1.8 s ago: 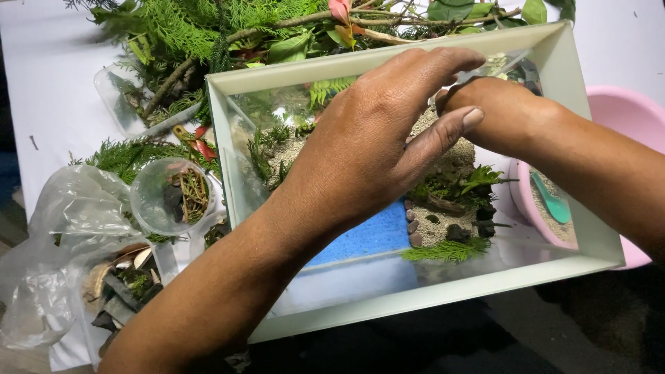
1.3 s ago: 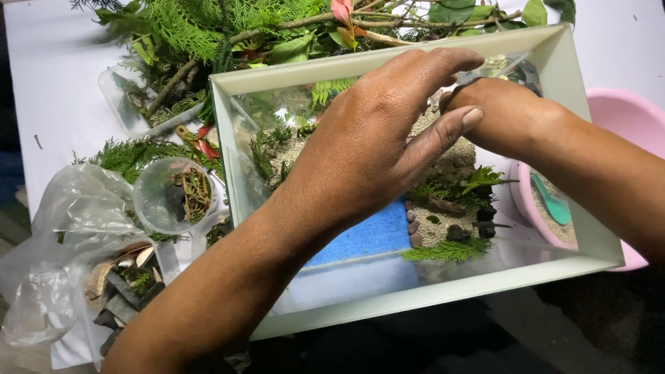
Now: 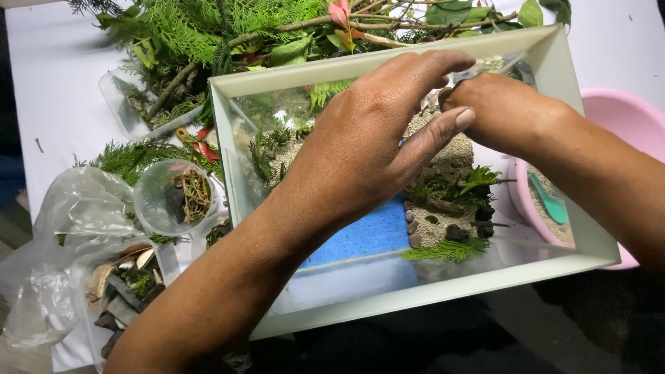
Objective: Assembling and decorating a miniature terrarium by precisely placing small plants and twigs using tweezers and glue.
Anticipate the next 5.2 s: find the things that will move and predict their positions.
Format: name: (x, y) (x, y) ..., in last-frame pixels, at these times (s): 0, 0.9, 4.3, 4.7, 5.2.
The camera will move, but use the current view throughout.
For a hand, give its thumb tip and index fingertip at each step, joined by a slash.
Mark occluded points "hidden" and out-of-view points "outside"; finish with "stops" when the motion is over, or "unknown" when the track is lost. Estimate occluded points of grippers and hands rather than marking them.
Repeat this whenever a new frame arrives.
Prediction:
metal tweezers: hidden (494, 76) (503, 99) (493, 105) (492, 105)
left hand: (467, 119)/(467, 62) (323, 41)/outside (174, 238)/(184, 238) (165, 223)/(177, 230) (152, 257)/(182, 217)
right hand: (462, 115)/(466, 132) (517, 87)/(512, 67) (518, 103)/(509, 90) (506, 114)/(501, 97) (509, 111)/(504, 103)

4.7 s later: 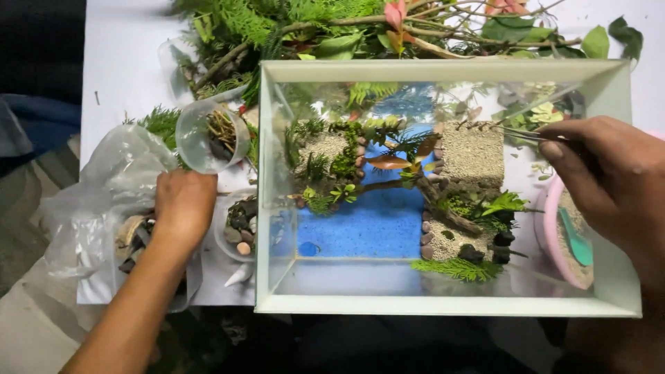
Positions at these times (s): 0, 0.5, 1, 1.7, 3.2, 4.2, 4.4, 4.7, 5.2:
metal tweezers: (534, 136) (533, 136) (532, 138) (530, 138) (526, 136) (524, 138) (522, 137) (522, 134) (545, 127)
thin dark green sprig: hidden hidden hidden hidden hidden (211, 259) (193, 241) (143, 192) (495, 83)
left hand: (193, 192)/(202, 200) (177, 221)/(209, 189) (212, 217)/(200, 218) (206, 223)/(224, 202) (206, 261)/(212, 256) (214, 272)/(206, 261) (177, 261)/(165, 245) (155, 197)/(149, 215) (484, 117)/(510, 61)
right hand: (546, 147)/(544, 129) (549, 145)/(546, 135) (551, 150)/(549, 137) (549, 146)/(545, 131) (540, 145)/(543, 130) (542, 146)/(538, 131) (542, 147)/(540, 130) (543, 146)/(540, 131) (561, 141)/(558, 118)

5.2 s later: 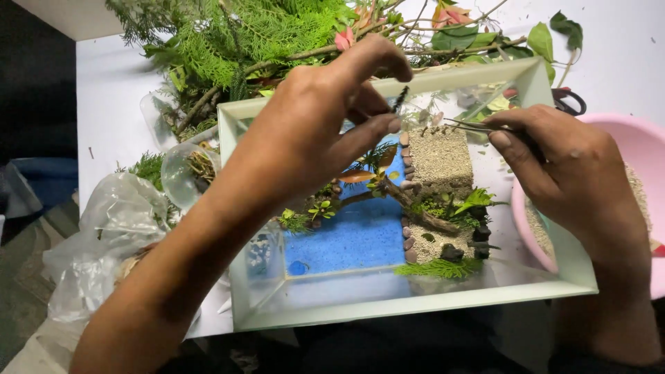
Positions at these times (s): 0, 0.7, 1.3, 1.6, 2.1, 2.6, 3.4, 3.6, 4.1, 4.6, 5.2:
metal tweezers: (480, 127) (556, 165) (517, 193) (526, 205) (646, 120) (664, 108) (655, 130) (637, 157) (530, 153) (521, 144) hidden
thin dark green sprig: (400, 101) (490, 85) (486, 102) (484, 118) (508, 124) (491, 121) (502, 121) (508, 125) (483, 130) (486, 128) hidden
left hand: (401, 130)/(405, 81) (507, 68)/(499, 18) (487, 90)/(488, 44) (498, 94)/(495, 65) (504, 135)/(506, 124) (491, 123)/(490, 118) (502, 131)/(506, 117) (492, 138)/(499, 124) (471, 145)/(474, 132) (479, 139)/(478, 135) (450, 125)/(466, 132)
right hand: (495, 138)/(491, 118) (483, 151)/(535, 98) (485, 144)/(501, 124) (493, 143)/(489, 135) (515, 115)/(535, 103) (561, 98)/(535, 89) (554, 117)/(577, 91) (522, 132)/(534, 109) (508, 135)/(499, 121) (512, 122)/(507, 100) (601, 103)/(622, 80)

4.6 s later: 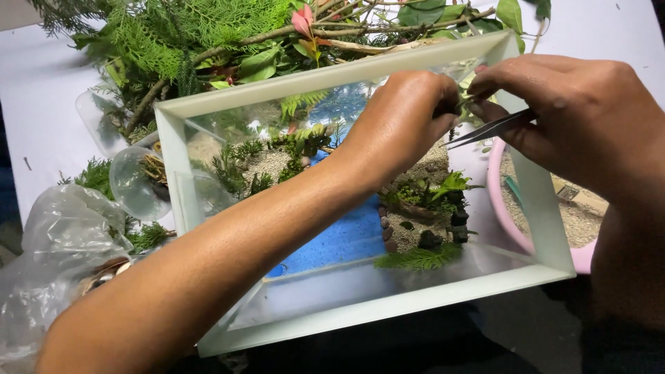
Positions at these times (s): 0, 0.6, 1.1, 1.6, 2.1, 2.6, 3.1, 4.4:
left hand: (451, 124)/(450, 120) (421, 108)/(438, 116) (426, 119)/(444, 118) (444, 114)/(441, 123) (452, 98)/(448, 122) (446, 109)/(444, 126) (442, 112)/(439, 123) (423, 129)/(435, 122)
right hand: (484, 104)/(477, 82) (573, 80)/(593, 54) (575, 89)/(585, 75) (556, 98)/(564, 90) (547, 98)/(551, 92) (539, 100)/(546, 91) (537, 103)/(543, 92) (539, 105)/(541, 98)

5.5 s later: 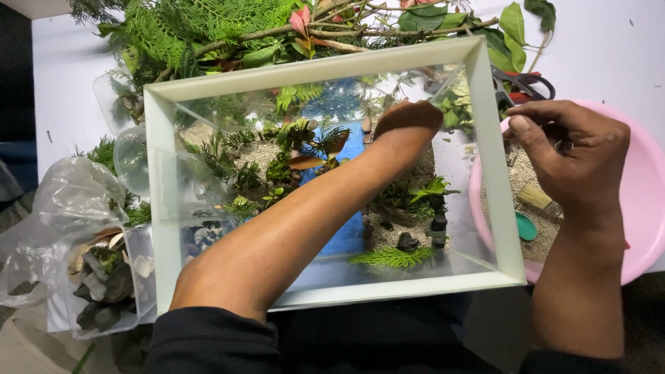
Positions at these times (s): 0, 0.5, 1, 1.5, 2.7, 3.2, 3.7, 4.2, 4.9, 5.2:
metal tweezers: hidden hidden hidden hidden (540, 128) (539, 92) hidden hidden (464, 85) (461, 84)
left hand: (418, 134)/(419, 138) (428, 104)/(425, 113) (420, 113)/(424, 118) (415, 119)/(430, 118) (430, 101)/(426, 114) (419, 105)/(423, 119) (413, 103)/(422, 105) (410, 105)/(420, 100) (430, 101)/(437, 104) (431, 106)/(438, 108)
right hand: (513, 116)/(513, 109) (512, 116)/(513, 110) (513, 117)/(513, 111) (510, 120)/(513, 109) (511, 120)/(513, 105) (577, 112)/(556, 82) (469, 162)/(456, 163) (465, 145)/(460, 161) (468, 137)/(460, 150) (466, 139)/(461, 150)

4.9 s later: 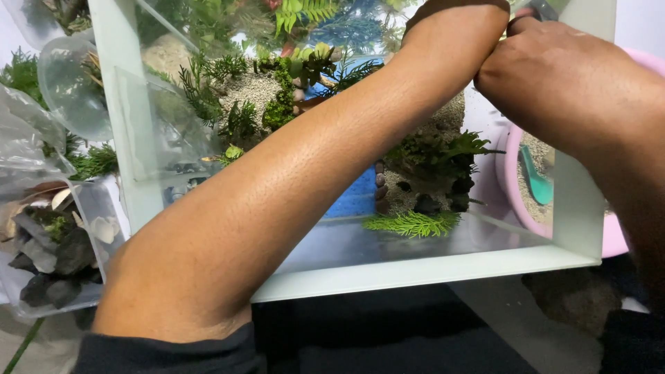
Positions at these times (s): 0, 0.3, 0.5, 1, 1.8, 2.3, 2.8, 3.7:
left hand: (481, 33)/(486, 39) (484, 40)/(487, 44) (489, 37)/(489, 42) (474, 47)/(484, 46) (495, 33)/(492, 33) (506, 10)/(486, 19) (488, 20)/(490, 25) (473, 41)/(484, 35)
right hand: (532, 83)/(518, 99) (529, 84)/(518, 99) (522, 85)/(514, 99) (519, 83)/(503, 93) (515, 80)/(493, 88) (511, 81)/(484, 86) (516, 81)/(489, 89) (531, 77)/(501, 85)

